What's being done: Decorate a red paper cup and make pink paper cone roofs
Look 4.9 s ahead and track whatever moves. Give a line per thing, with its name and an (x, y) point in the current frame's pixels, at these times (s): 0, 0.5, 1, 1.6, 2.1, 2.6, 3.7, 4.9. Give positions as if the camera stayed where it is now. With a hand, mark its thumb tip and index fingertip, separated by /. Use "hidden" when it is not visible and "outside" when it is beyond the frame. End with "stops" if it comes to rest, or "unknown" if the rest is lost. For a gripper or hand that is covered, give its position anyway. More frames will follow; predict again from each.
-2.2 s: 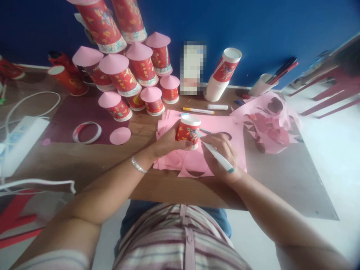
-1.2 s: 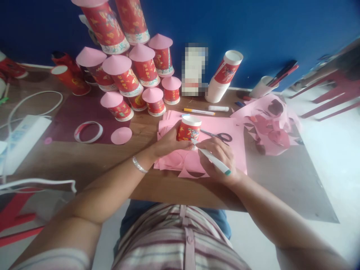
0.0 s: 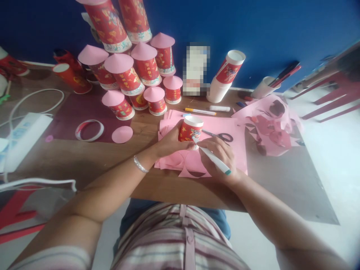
right hand: (201, 150)/(197, 145) (201, 151)/(195, 147) (203, 150)/(200, 141) (200, 151)/(196, 146) (201, 151)/(200, 144) (201, 151)/(198, 144) (205, 150)/(203, 145) (206, 145)/(203, 141)

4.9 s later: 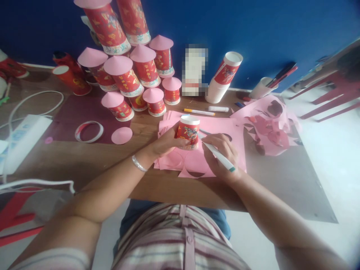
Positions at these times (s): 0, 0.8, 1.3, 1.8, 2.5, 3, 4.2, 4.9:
white marker with teal end: (218, 155) (216, 158) (216, 157) (216, 156) (215, 161) (213, 160) (216, 160) (211, 161)
left hand: (192, 143)/(192, 129) (195, 146)/(194, 128) (191, 143)/(192, 128) (192, 142)/(192, 128) (195, 147)/(192, 128) (196, 146)/(192, 128) (193, 142)/(191, 126) (198, 149)/(193, 127)

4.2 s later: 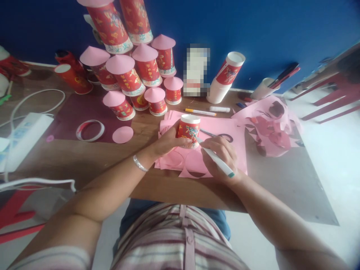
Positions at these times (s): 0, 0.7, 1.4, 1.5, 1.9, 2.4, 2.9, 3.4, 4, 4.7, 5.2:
white marker with teal end: (217, 160) (212, 161) (212, 160) (211, 160) (212, 159) (214, 159) (214, 161) (213, 160) stops
left hand: (194, 142)/(192, 126) (200, 149)/(195, 127) (196, 143)/(192, 125) (196, 143)/(192, 126) (195, 143)/(192, 124) (194, 141)/(192, 124) (199, 148)/(194, 125) (197, 143)/(192, 125) stops

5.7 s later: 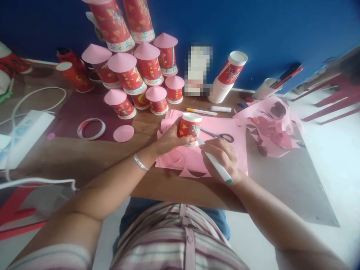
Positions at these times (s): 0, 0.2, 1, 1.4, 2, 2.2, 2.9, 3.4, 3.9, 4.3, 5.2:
red patterned paper cup: (190, 128) (189, 128) (190, 125) (188, 124) (192, 125) (190, 125) (195, 131) (195, 132) (196, 132) (189, 126) (182, 119)
white marker with teal end: (215, 163) (217, 164) (216, 161) (217, 160) (219, 155) (220, 156) (217, 160) (213, 160) (212, 160) (217, 170) (221, 164)
left hand: (196, 140)/(192, 124) (196, 140)/(192, 125) (189, 134)/(195, 120) (196, 137)/(190, 121) (198, 136)/(195, 121) (201, 139)/(193, 124) (201, 145)/(195, 128) (203, 149)/(193, 127) (204, 150)/(194, 127) (194, 137)/(193, 125) (178, 125)/(188, 116)
right hand: (205, 151)/(200, 148) (204, 152)/(200, 148) (204, 151)/(199, 147) (203, 151)/(200, 146) (206, 146)/(203, 139) (207, 146)/(204, 142) (206, 149)/(203, 144) (205, 150)/(200, 145) (205, 152)/(198, 145) (208, 155)/(201, 152) (207, 152)/(205, 147)

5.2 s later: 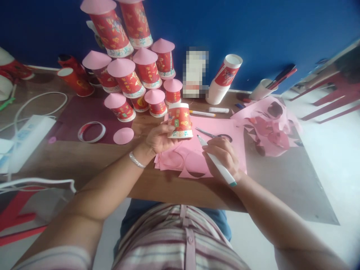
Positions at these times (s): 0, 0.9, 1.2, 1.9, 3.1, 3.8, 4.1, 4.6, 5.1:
red patterned paper cup: (180, 121) (190, 131) (189, 129) (188, 128) (192, 132) stops
white marker with teal end: (218, 164) (218, 160) (218, 159) (215, 160) (211, 159) (215, 157) (216, 157) (220, 156) (221, 154)
left hand: (176, 127)/(186, 118) (194, 142)/(194, 129) (197, 142)/(190, 126) (188, 134)/(186, 120) (192, 142)/(188, 130) (192, 143)/(187, 130) (200, 147)/(191, 131) (200, 144)/(194, 130) (196, 144)/(194, 132)
right hand: (205, 152)/(203, 148) (204, 148)/(202, 143) (205, 148)/(202, 143) (203, 150)/(200, 146) (203, 149)/(197, 144) (203, 147)/(200, 141) (204, 146)/(202, 141) (206, 146)/(203, 140) (207, 144)/(204, 139)

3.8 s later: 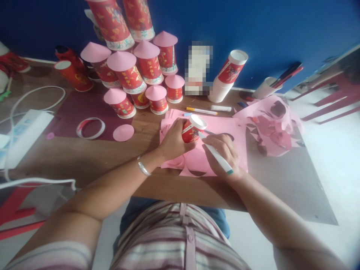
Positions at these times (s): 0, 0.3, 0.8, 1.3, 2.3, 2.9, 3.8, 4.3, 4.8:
left hand: (193, 141)/(189, 128) (202, 145)/(193, 129) (202, 143)/(196, 128) (198, 142)/(196, 130) (196, 141)/(195, 128) (197, 140)/(195, 127) (202, 145)/(194, 126) (202, 144)/(194, 129) (204, 146)/(192, 126)
right hand: (206, 145)/(202, 140) (207, 144)/(204, 140) (208, 145)/(206, 139) (209, 143)/(207, 137) (206, 146)/(203, 143) (205, 147)/(202, 145) (207, 150)/(203, 144) (206, 149)/(202, 142) (203, 152)/(199, 144)

